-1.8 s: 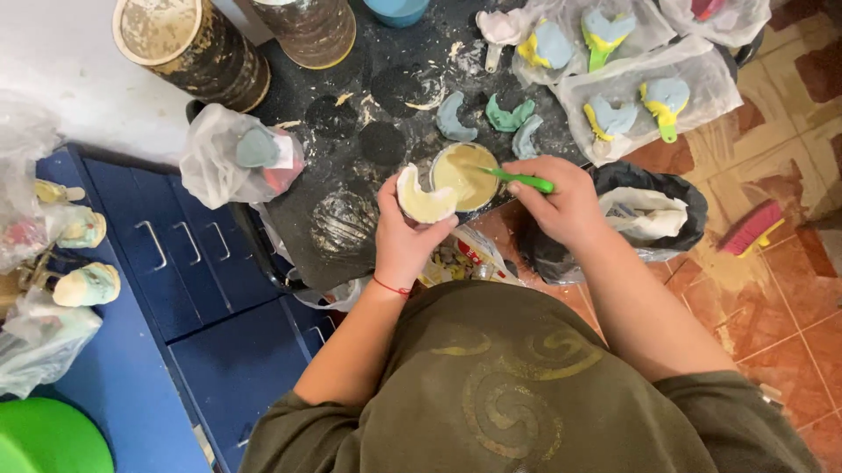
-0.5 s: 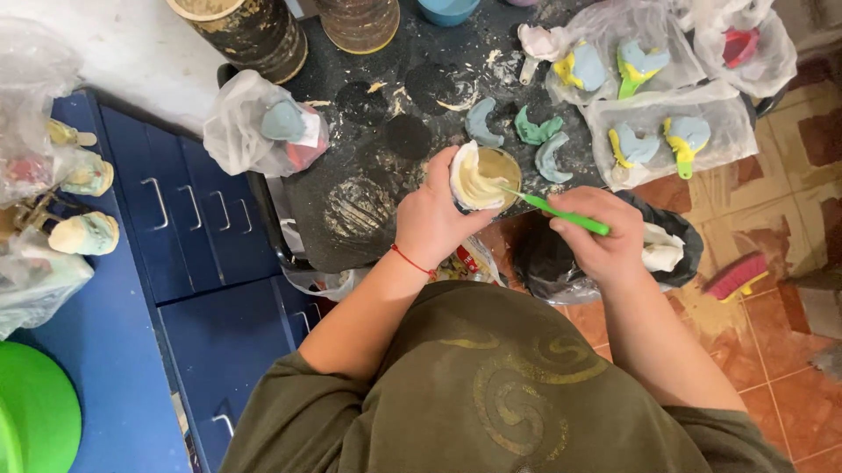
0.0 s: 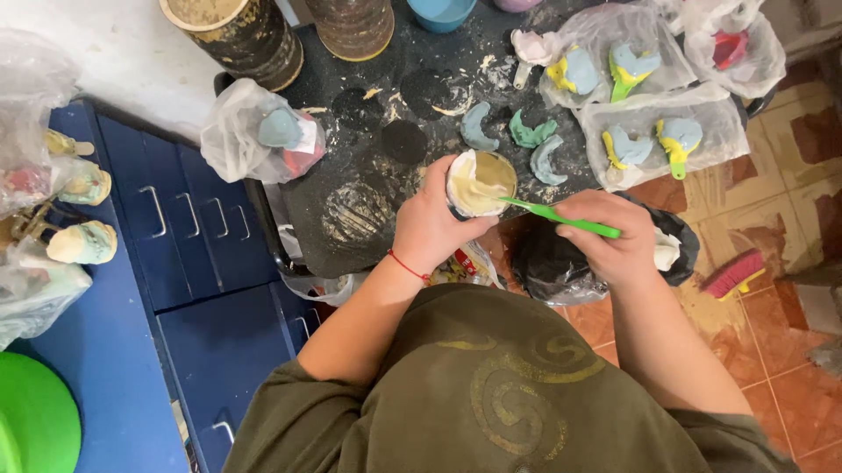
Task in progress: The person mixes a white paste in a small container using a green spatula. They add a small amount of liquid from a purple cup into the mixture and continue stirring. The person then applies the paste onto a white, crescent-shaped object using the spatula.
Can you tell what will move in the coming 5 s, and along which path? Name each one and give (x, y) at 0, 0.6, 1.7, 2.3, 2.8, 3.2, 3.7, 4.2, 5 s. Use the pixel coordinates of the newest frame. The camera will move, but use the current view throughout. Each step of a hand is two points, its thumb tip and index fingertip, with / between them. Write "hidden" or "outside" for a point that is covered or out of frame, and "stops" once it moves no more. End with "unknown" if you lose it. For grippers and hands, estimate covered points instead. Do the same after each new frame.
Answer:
green spatula: (542, 212) (569, 205) (548, 196) (540, 204) (539, 198) (538, 196) (544, 180) (508, 216) (555, 182)
white crescent-shaped dental mold: (471, 191) (467, 183) (469, 184) (467, 185) (471, 186) (472, 189) (431, 169) (435, 184) (476, 175)
left hand: (499, 217)/(452, 158) (494, 214)/(446, 156) (497, 212)/(444, 155) (496, 213)/(446, 154) (497, 217)/(448, 156) (498, 219)/(450, 156) (462, 194)/(404, 144) (461, 196)/(418, 166) (499, 203)/(448, 151)
right hand: (553, 227)/(558, 213) (586, 224)/(590, 206) (553, 213)/(556, 200) (553, 206)/(558, 196) (541, 205)/(547, 193) (543, 199)/(550, 186) (574, 189)/(570, 176) (519, 226)/(513, 214) (586, 202)/(592, 182)

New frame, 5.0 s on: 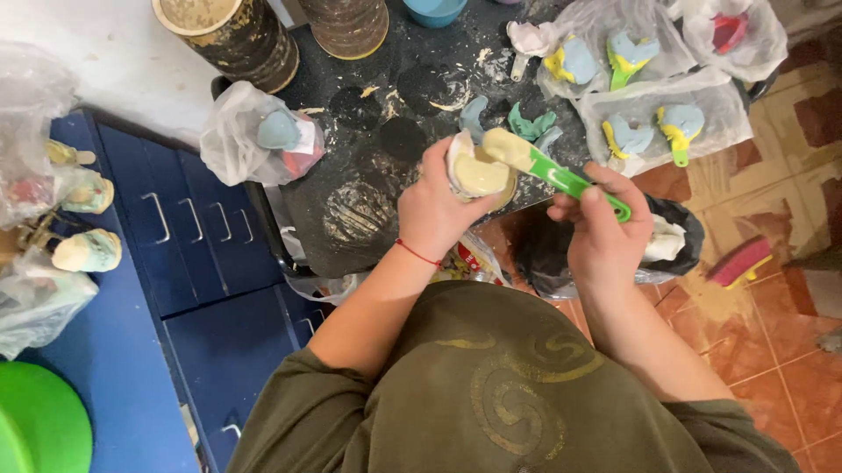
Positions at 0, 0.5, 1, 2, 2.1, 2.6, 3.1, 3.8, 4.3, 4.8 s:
green spatula: (555, 175) (535, 186) (540, 192) (555, 167) (564, 162) (558, 197) (543, 199) (556, 200) (556, 200) (518, 190)
white crescent-shaped dental mold: (475, 171) (483, 168) (482, 177) (485, 176) (485, 176) (486, 173) (477, 168) (473, 166) (468, 165) (427, 128)
left hand: (499, 198)/(446, 147) (515, 197)/(461, 146) (514, 202)/(464, 147) (508, 208)/(469, 144) (511, 208)/(470, 144) (516, 202)/(464, 140) (513, 200)/(462, 139) (508, 198)/(455, 135) (497, 196)/(447, 134) (454, 152)/(406, 97)
right hand: (586, 194)/(592, 174) (547, 197)/(551, 185) (556, 191)/(559, 185) (572, 165)/(573, 163) (578, 166)/(580, 162) (567, 206)/(571, 194) (557, 209)/(559, 198) (576, 211)/(576, 198) (576, 209)/(577, 199) (533, 186)/(534, 183)

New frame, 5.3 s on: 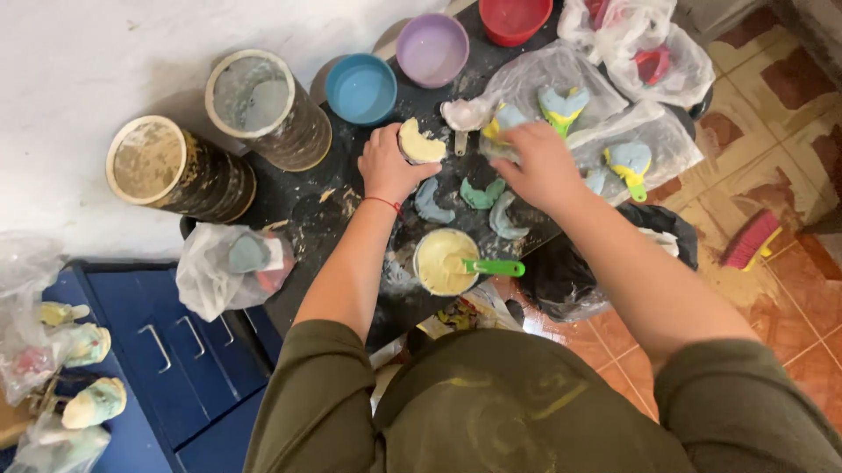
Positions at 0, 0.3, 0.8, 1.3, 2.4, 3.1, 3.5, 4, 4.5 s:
green spatula: (484, 267) (484, 267) (484, 267) (484, 267) (484, 267) (475, 286) outside outside outside
white crescent-shaped dental mold: (418, 146) (417, 143) (443, 134) (452, 118) (439, 138) hidden hidden hidden hidden
small round container of paste: (446, 261) (446, 261) (446, 261) (446, 261) (446, 261) (437, 324) outside outside outside
metal dental tray with pale pink impression: (462, 114) (456, 112) (533, 80) (621, 161) (332, 311) (401, 472) outside outside outside
left hand: (440, 171)/(400, 127) (440, 167)/(400, 126) (462, 158)/(423, 115) (469, 141)/(433, 101) (358, 342)/(362, 339) outside outside outside outside
right hand: (492, 163)/(497, 140) (469, 126)/(472, 119) (546, 106)/(552, 99) (629, 189)/(643, 177) (544, 247)/(548, 231) (463, 285)/(450, 264) outside outside outside

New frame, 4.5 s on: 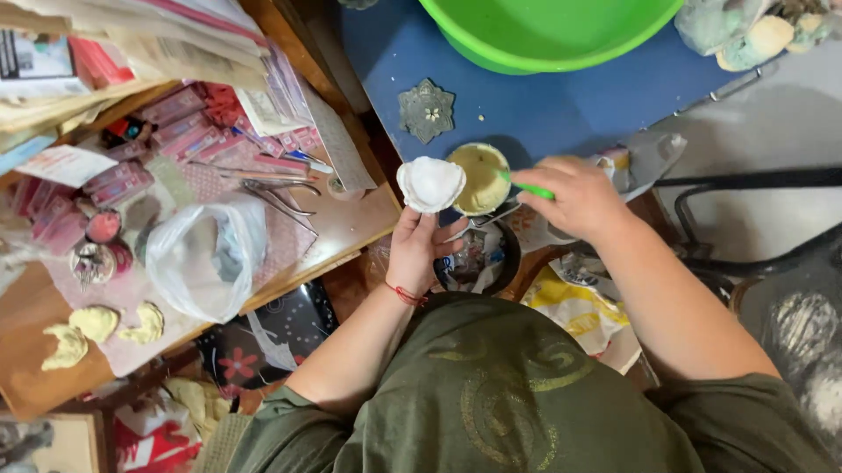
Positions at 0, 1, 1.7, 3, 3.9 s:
green spatula: (521, 185) (563, 187) (568, 220) (509, 177) (513, 171)
metal dental tray with pale pink impression: (430, 183) (460, 187) (481, 191) (455, 213) (473, 200)
left hand: (429, 209)/(434, 193) (450, 215)/(458, 203) (465, 222)/(478, 219) (445, 237)/(452, 227) (463, 222)/(470, 220)
right hand: (523, 191)/(514, 177) (582, 190)/(584, 171) (584, 229)/(582, 214) (511, 168)/(507, 163) (525, 159)/(524, 154)

